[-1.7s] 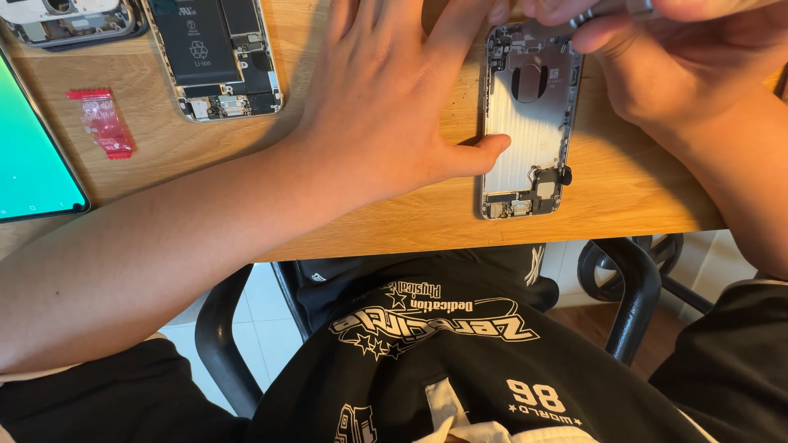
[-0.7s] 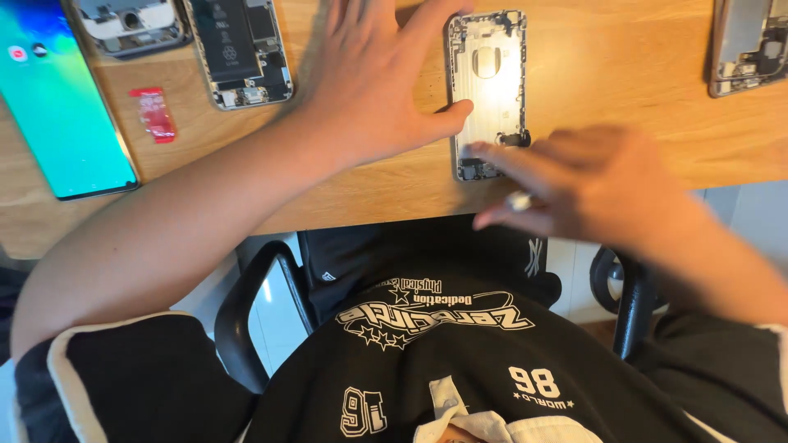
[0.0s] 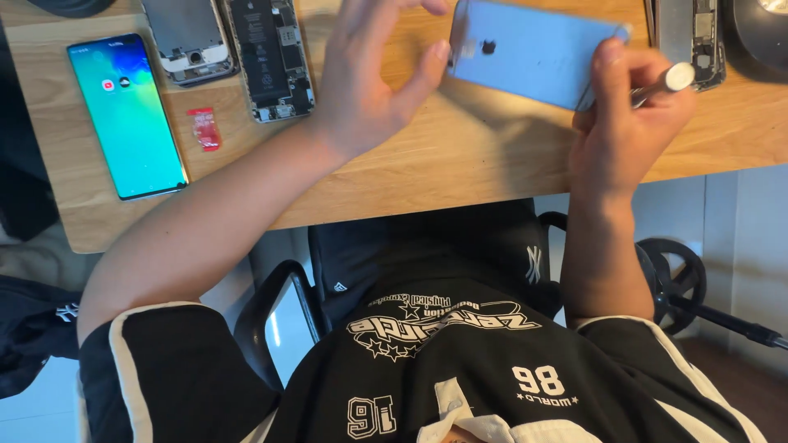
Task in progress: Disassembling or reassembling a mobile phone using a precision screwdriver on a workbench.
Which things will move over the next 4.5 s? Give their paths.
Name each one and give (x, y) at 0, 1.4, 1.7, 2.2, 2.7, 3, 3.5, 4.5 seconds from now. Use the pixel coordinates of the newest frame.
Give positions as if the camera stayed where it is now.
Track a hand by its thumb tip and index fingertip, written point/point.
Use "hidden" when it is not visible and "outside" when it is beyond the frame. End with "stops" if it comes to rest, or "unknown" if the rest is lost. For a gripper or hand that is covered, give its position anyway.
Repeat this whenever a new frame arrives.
empty silver iPhone back housing: (537, 54) outside outside outside outside outside stops
silver precision screwdriver: (665, 82) (341, 109) (286, 94) (313, 118) (369, 101) (725, 41) (744, 103) (594, 159)
open iPhone housing with logic board: (688, 30) hidden hidden hidden hidden hidden outside (564, 64)
left hand: (435, 39)/(437, 16) (361, 256)/(384, 240) (349, 234)/(375, 230) (358, 233)/(371, 228) (359, 233)/(376, 226) (372, 235)/(393, 234) (390, 235)/(406, 239) (480, 257)/(475, 260)
right hand: (615, 44)/(599, 77) (298, 8)/(275, 5) outside (274, 81)/(251, 39) (334, 79)/(312, 47) (686, 24)/outside (772, 51)/(765, 42) (568, 156)/(573, 141)

